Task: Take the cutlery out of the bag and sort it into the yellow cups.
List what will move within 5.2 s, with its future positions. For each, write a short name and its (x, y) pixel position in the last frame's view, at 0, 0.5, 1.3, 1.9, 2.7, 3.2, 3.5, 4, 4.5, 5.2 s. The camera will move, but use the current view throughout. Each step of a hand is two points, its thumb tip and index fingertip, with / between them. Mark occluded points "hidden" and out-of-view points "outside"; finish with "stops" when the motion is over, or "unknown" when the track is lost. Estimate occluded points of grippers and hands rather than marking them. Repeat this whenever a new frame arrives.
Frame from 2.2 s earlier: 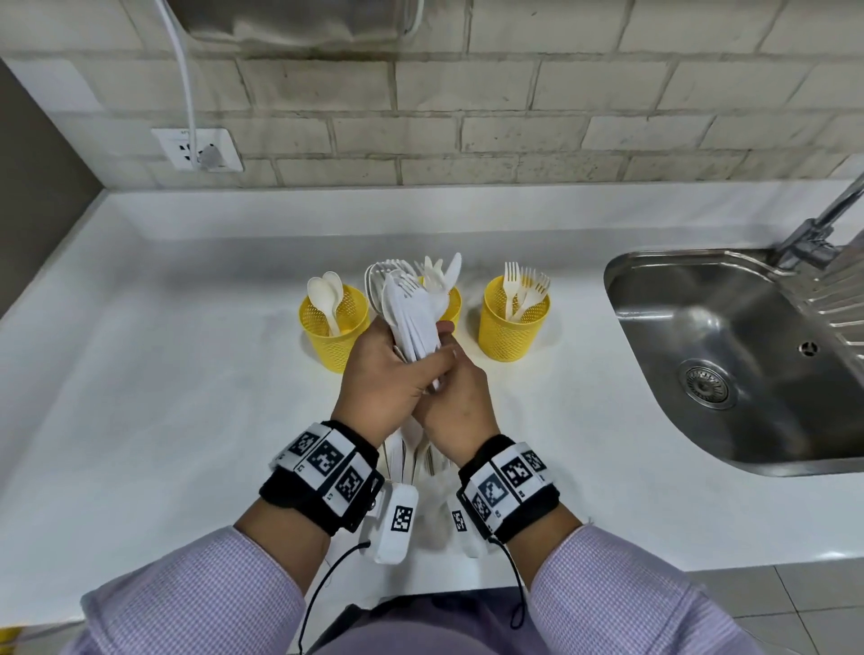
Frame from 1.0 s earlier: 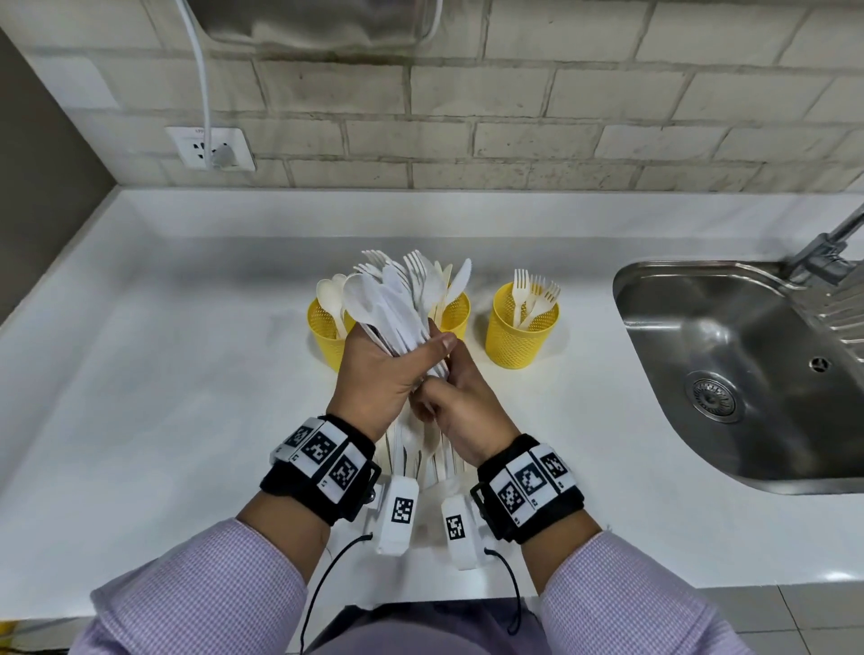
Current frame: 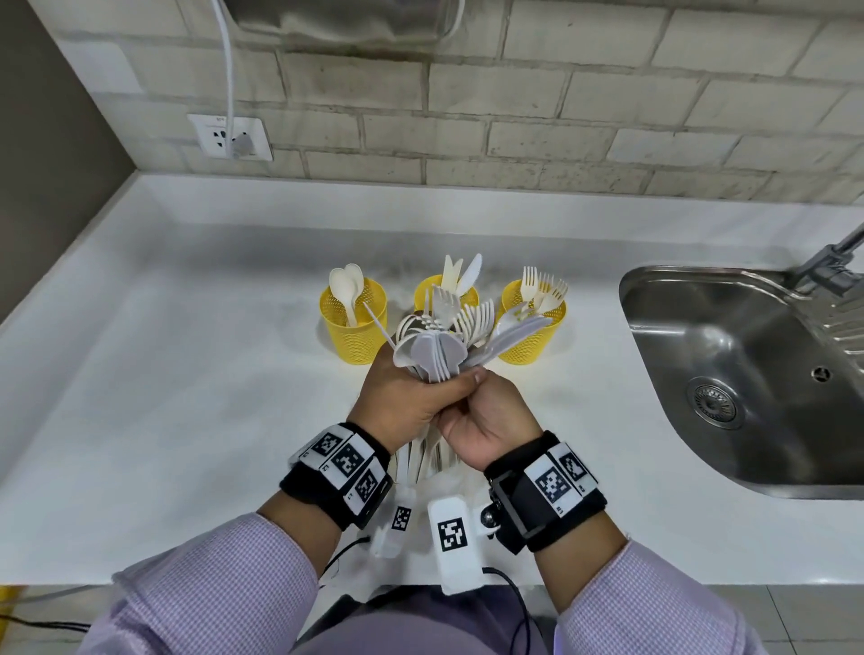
bundle of mixed white plastic cutlery: (437, 348) (434, 359) (440, 344) (487, 346) (477, 328) (468, 307) (454, 299) (452, 304) (458, 302) (472, 306)
bunch of white plastic forks: hidden hidden (492, 312) (541, 298) (551, 298) (535, 264) (507, 261) (501, 265) (537, 236) (534, 239)
left hand: (474, 371)/(458, 345) (460, 366)/(451, 344) (462, 354)/(461, 344) (525, 359)/(521, 336) (512, 345)/(510, 330) (494, 337)/(510, 317) (487, 328)/(493, 312) (476, 333)/(487, 309) (485, 333)/(485, 308) (492, 328)/(499, 307)
right hand: (445, 362)/(421, 341) (457, 362)/(435, 356) (495, 321)/(481, 300) (541, 301)/(517, 293) (546, 277)/(532, 280) (519, 274)/(519, 271) (513, 267)/(501, 274) (501, 269)/(492, 274) (559, 221)/(559, 216) (524, 209)/(496, 224)

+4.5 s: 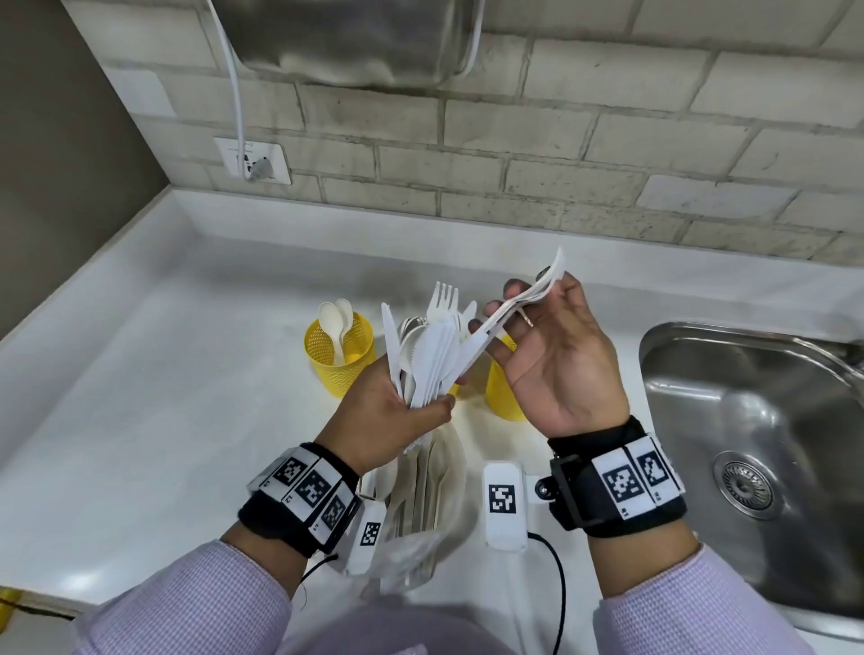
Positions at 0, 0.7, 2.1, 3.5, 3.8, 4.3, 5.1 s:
bundle of mixed white plastic cutlery: (428, 362) (437, 372) (441, 377) (453, 370) (447, 367) (451, 365) (443, 363)
bunch of white plastic forks: (517, 303) (506, 310) (600, 269) (517, 299) (559, 289) (539, 313) (548, 313)
left hand: (453, 400)/(458, 371) (459, 396)/(463, 379) (467, 400)/(471, 373) (466, 384)/(470, 342) (465, 383)/(465, 331) (478, 393)/(477, 362) (470, 395)/(461, 370)
right hand: (545, 288)/(540, 285) (495, 278)/(467, 288) (584, 225)/(565, 251) (495, 284)/(477, 308) (569, 244)/(551, 290) (502, 315)/(494, 331) (516, 304)/(502, 324)

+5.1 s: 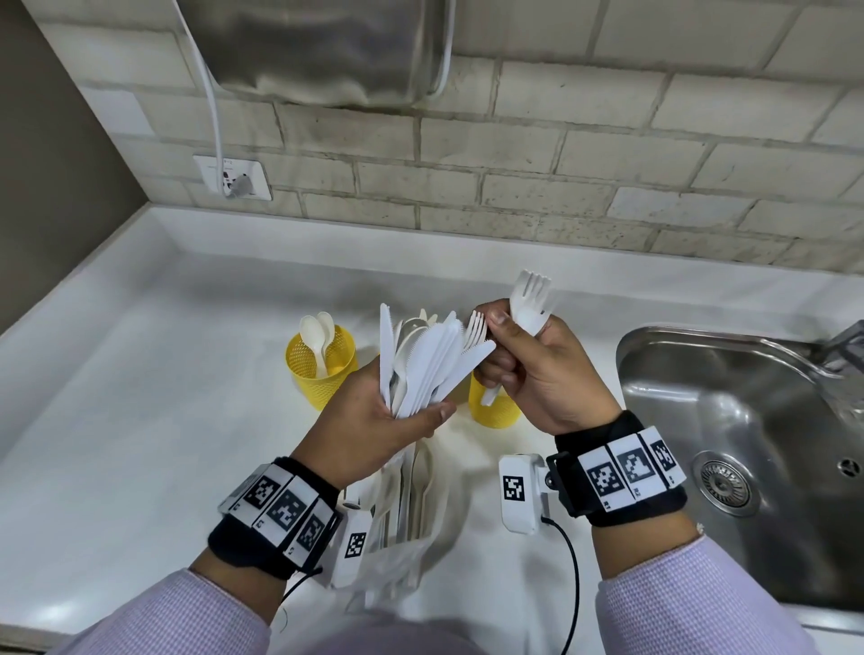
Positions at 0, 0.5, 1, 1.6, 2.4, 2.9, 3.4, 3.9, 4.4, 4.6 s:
bundle of mixed white plastic cutlery: (421, 373) (412, 369) (407, 365) (425, 382) (428, 389) (434, 387) (428, 377) (438, 379) (440, 383) (443, 390)
bunch of white plastic forks: (520, 321) (524, 322) (512, 327) (530, 329) (507, 332) (504, 337) (567, 296) (560, 297) (546, 312) (536, 326)
left hand: (448, 403)/(439, 379) (434, 397)/(434, 365) (429, 386)/(431, 353) (450, 397)/(450, 369) (448, 397)/(441, 380) (459, 407)/(452, 359) (459, 405)/(444, 359) (464, 412)/(455, 364) (461, 410)/(445, 351) (462, 417)/(448, 354)
right hand: (489, 313)/(477, 333) (495, 310)/(482, 322) (485, 313)/(469, 336) (538, 286)/(520, 312) (465, 379)/(465, 374) (466, 365)/(471, 367) (511, 297)/(515, 303) (526, 271)/(507, 299) (487, 352)/(488, 349) (487, 373)/(481, 365)

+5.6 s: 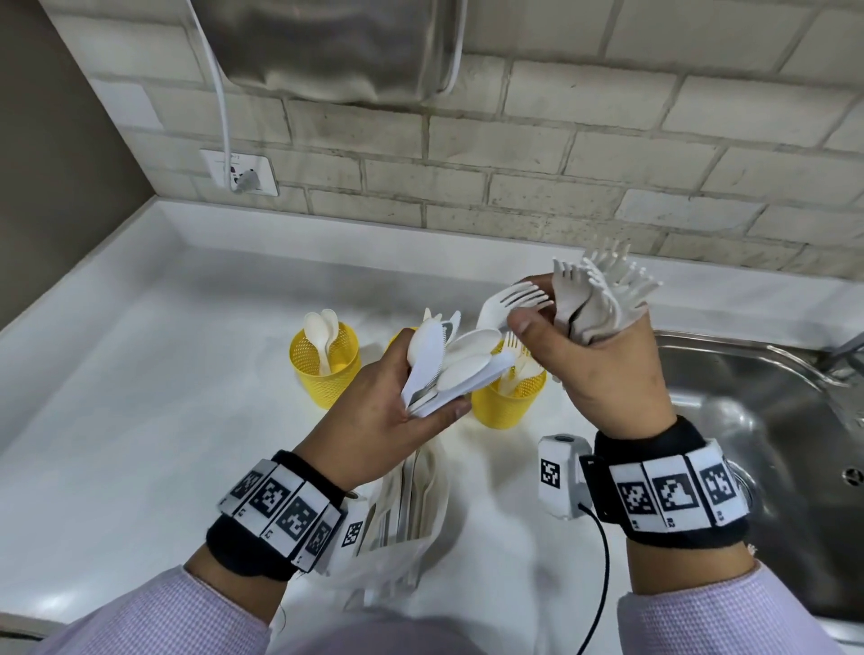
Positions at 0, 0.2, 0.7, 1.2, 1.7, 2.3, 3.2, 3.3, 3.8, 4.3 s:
bundle of mixed white plastic cutlery: (444, 374) (436, 362) (445, 390) (424, 367) (399, 371) (388, 378) (404, 376) (404, 374) (406, 379) (415, 377)
bunch of white plastic forks: (597, 304) (616, 298) (600, 320) (577, 313) (588, 302) (501, 365) (525, 352) (523, 353) (510, 356) (490, 342)
left hand: (469, 400)/(449, 344) (466, 394)/(458, 350) (443, 391)/(484, 332) (460, 381)/(459, 360) (433, 362)/(437, 392) (418, 361)/(431, 369) (431, 364)/(438, 379) (431, 362)/(438, 378) (436, 367)/(442, 387) (447, 365)/(445, 379)
right hand: (512, 307)/(514, 308) (548, 278)/(564, 300) (593, 275)/(574, 288) (550, 273)/(536, 297) (531, 251)/(531, 304) (459, 333)/(448, 347) (499, 348)/(515, 362) (497, 351)/(515, 367) (492, 350)/(524, 350) (496, 346)/(510, 315)

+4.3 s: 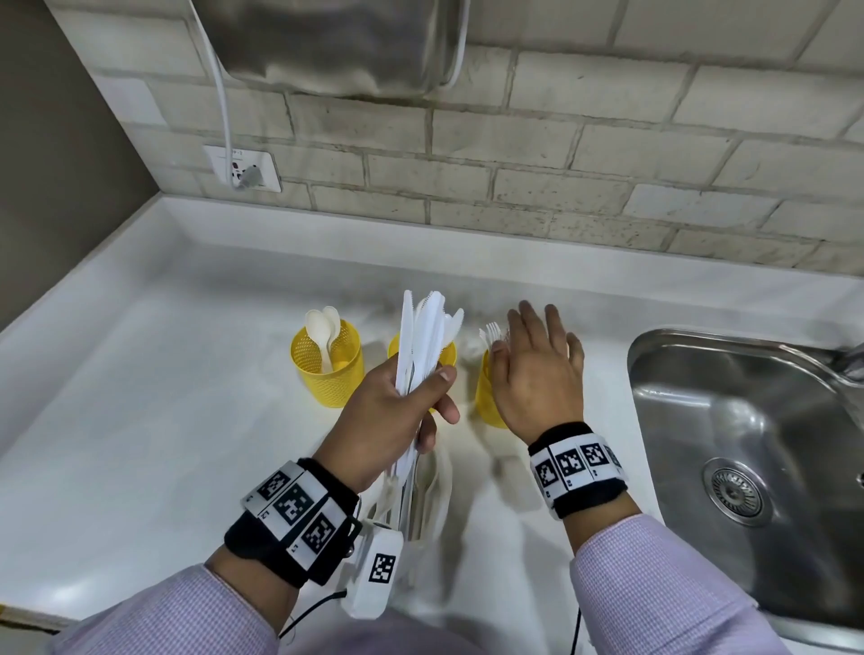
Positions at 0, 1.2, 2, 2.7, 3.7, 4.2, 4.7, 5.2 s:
bundle of mixed white plastic cutlery: (416, 377) (420, 378) (426, 379) (422, 378) (435, 368) (433, 365) (434, 364) (434, 374)
bunch of white plastic forks: (493, 340) hidden (509, 362) stops
bunch of white plastic knives: hidden (468, 342) (610, 291) (543, 324) (520, 298) (500, 306) (534, 303) (625, 302)
left hand: (448, 365)/(446, 378) (448, 377)/(463, 367) (458, 384)/(468, 379) (457, 380)/(450, 392) (461, 375)/(467, 353) (456, 367)/(449, 345) (452, 373)/(447, 354) (464, 382)/(458, 398)
right hand: (500, 345)/(514, 313) (472, 336)/(465, 342) (619, 267)/(590, 284) (521, 304)/(514, 318) (469, 306)/(485, 317) (472, 305)/(481, 325) (515, 294)/(507, 307) (630, 272)/(639, 252)

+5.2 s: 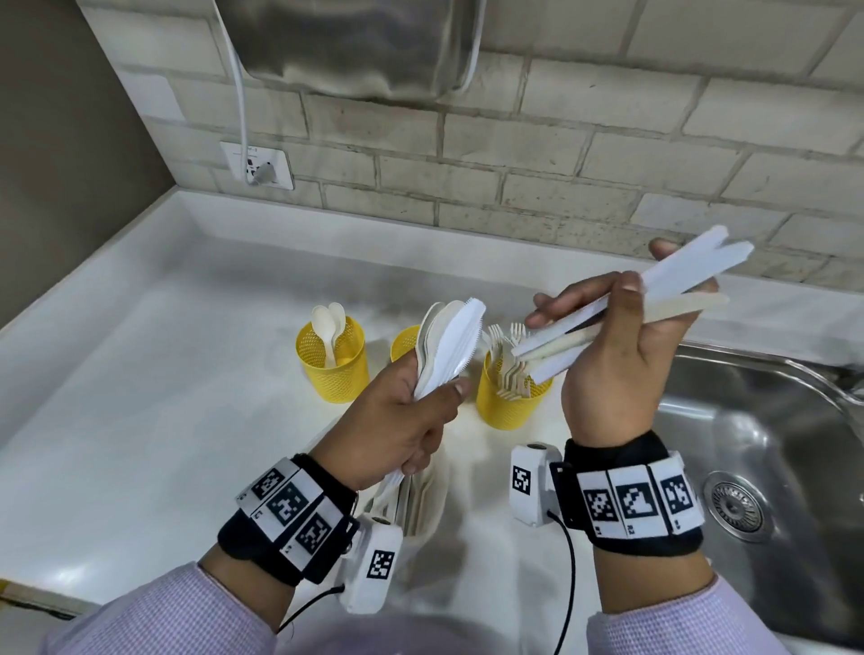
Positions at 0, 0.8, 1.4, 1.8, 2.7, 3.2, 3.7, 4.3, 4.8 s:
bunch of white plastic knives: (625, 307) (563, 322) (555, 322) (614, 317) (539, 335) (575, 341) (603, 322) (511, 319) (509, 317)
left hand: (464, 381)/(456, 395) (470, 379)/(460, 391) (463, 379)/(456, 390) (463, 381)/(454, 392) (473, 381)/(468, 393) (466, 378)/(464, 386) (456, 372)/(450, 385) (454, 373)/(451, 383) (449, 371)/(453, 373)
right hand: (631, 278)/(640, 258) (521, 306)/(518, 326) (540, 299)/(512, 319) (599, 283)/(577, 290) (501, 318)/(501, 343) (564, 312)/(550, 313) (588, 292)/(580, 304) (469, 312)/(471, 311) (462, 308)/(474, 316)

